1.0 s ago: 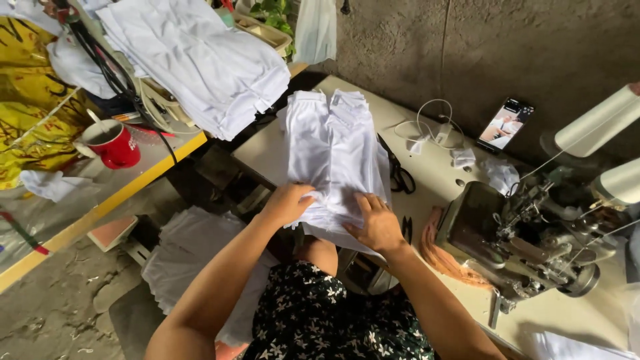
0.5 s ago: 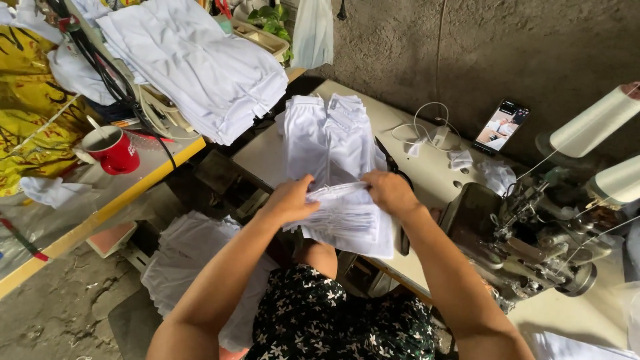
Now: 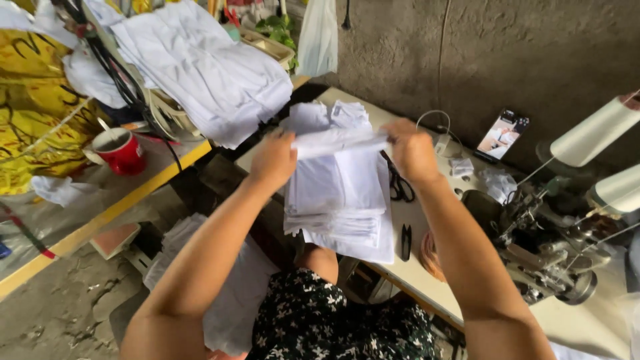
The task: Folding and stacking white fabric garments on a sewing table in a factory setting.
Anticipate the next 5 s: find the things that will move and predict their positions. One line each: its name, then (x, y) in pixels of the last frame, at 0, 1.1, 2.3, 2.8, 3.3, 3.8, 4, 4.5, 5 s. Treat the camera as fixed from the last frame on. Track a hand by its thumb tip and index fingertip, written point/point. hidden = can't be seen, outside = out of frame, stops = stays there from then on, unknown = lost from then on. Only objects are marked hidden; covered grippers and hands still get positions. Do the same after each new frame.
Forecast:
small bunch of white pants: (335, 143) (366, 188) (341, 111) (335, 147) (333, 146) (333, 146) (334, 146) (333, 145) (330, 138)
left hand: (294, 150)/(292, 142) (267, 152)/(293, 138) (294, 163)/(306, 156) (299, 205)/(304, 196) (292, 197)/(298, 192) (302, 185)/(306, 184) (307, 189)/(308, 191) (308, 187)/(306, 187) (293, 185)/(295, 183)
right hand: (394, 136)/(382, 135) (457, 163)/(461, 141) (399, 159)/(398, 164) (380, 200)/(379, 197) (373, 203)/(374, 197) (365, 208)/(369, 189) (364, 205)/(367, 190) (360, 205)/(368, 191) (371, 191)/(369, 189)

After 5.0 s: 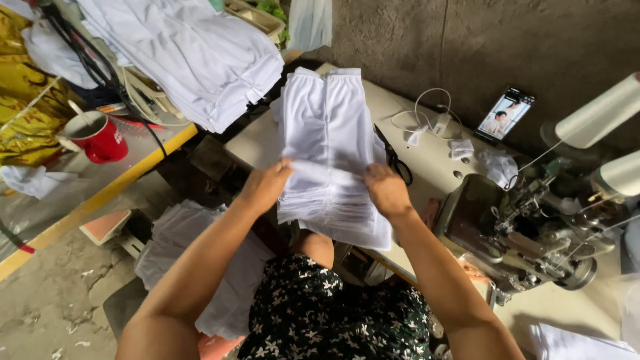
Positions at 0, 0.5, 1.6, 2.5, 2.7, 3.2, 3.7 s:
small bunch of white pants: (325, 130) (325, 137) (326, 141) (324, 151) (325, 147) (333, 122) (366, 92)
stack of white pants: (324, 207) (324, 207) (317, 218) (315, 234) (320, 231) (334, 150) (354, 123)
left hand: (287, 180)/(289, 178) (300, 203)/(292, 194) (293, 192)/(298, 187) (307, 220)/(303, 194) (304, 211)/(303, 193) (296, 130)/(301, 108) outside/(302, 9)
right hand: (369, 184)/(367, 183) (355, 199)/(352, 185) (359, 193)/(357, 189) (350, 246)/(356, 205) (349, 238)/(355, 203) (373, 138)/(377, 129) (469, 45)/(505, 27)

